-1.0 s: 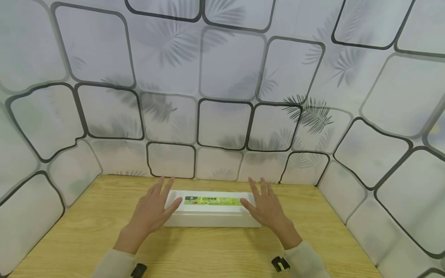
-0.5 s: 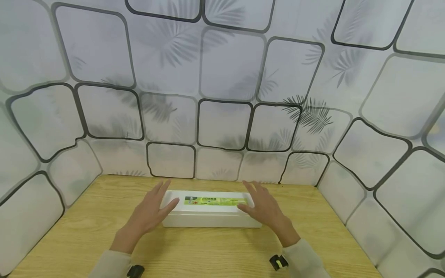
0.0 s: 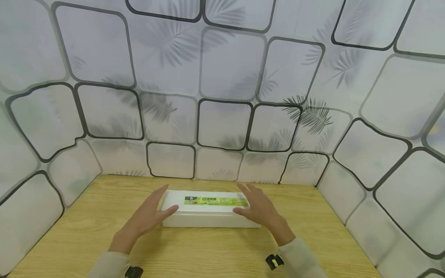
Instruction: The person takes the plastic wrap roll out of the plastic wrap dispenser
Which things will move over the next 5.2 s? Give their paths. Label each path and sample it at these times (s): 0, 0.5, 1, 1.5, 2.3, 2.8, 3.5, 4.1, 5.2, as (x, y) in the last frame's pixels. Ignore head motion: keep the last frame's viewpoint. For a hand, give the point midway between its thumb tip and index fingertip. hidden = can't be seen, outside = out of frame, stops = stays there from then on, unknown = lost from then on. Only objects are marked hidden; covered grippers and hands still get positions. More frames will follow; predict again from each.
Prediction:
left hand: (173, 194) (170, 197) (171, 205) (171, 208) stops
right hand: (235, 197) (230, 202) (225, 203) (223, 204) (220, 206) (220, 207) (221, 207) (220, 208) (224, 205)

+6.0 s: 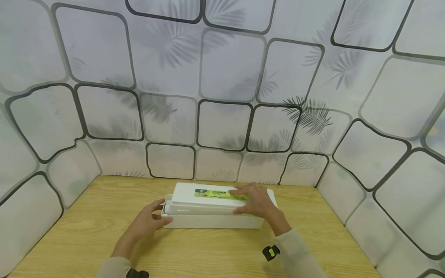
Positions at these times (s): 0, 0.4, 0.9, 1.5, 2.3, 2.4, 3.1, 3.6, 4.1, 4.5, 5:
white dispenser lid with green label: (224, 195) (229, 195) (237, 192) (246, 190) (261, 186) (263, 186) (278, 188) (291, 192) (301, 197) (304, 200) (310, 205)
right hand: (230, 202) (235, 201) (243, 199) (252, 196) (266, 193) (268, 192) (283, 194) (292, 198) (300, 203) (303, 205) (306, 208)

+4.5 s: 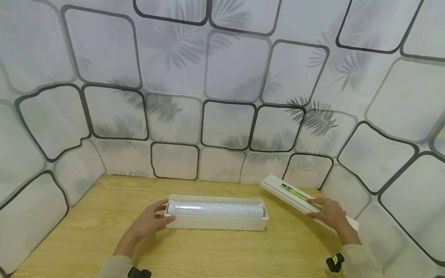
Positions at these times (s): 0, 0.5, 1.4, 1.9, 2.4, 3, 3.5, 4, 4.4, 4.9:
white dispenser lid with green label: (307, 202) (314, 207) (322, 215) (324, 216) (325, 218) (327, 219) stops
right hand: (307, 207) (310, 210) (317, 215) (319, 217) (320, 219) (322, 220) (322, 221) (316, 213) (294, 205) (272, 203)

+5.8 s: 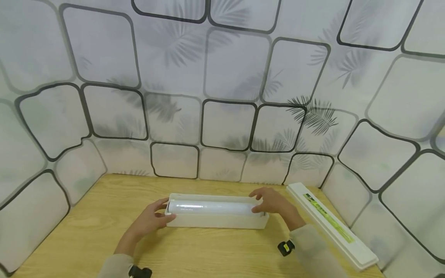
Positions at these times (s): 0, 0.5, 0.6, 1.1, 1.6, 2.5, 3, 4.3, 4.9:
plastic wrap roll: (216, 208) (216, 208) (216, 208) (216, 208) (216, 208) (217, 208) (217, 208) (221, 201) (236, 204)
right hand: (250, 205) (245, 206) (244, 206) (239, 208) (233, 208) (225, 208) (224, 207) (234, 200) (248, 204)

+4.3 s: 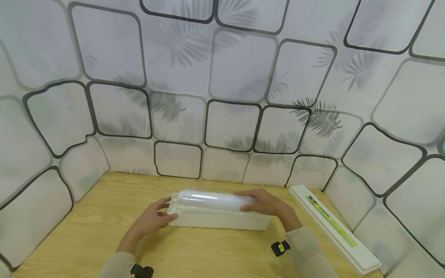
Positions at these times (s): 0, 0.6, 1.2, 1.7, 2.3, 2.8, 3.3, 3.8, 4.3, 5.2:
plastic wrap roll: (224, 202) (239, 205) (250, 207) (258, 207) (268, 204) (282, 202) (288, 203) (289, 205) (288, 207) (288, 211)
right hand: (236, 201) (251, 205) (262, 209) (270, 209) (281, 206) (290, 203) (295, 204) (296, 206) (294, 208) (293, 211)

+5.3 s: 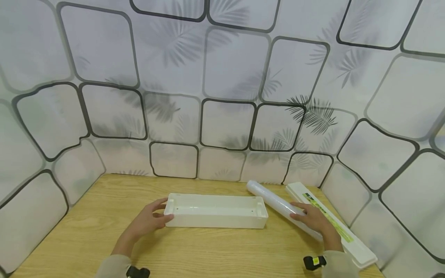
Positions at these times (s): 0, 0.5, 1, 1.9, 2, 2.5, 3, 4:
plastic wrap roll: (284, 208) (284, 210) (284, 211) (288, 213) stops

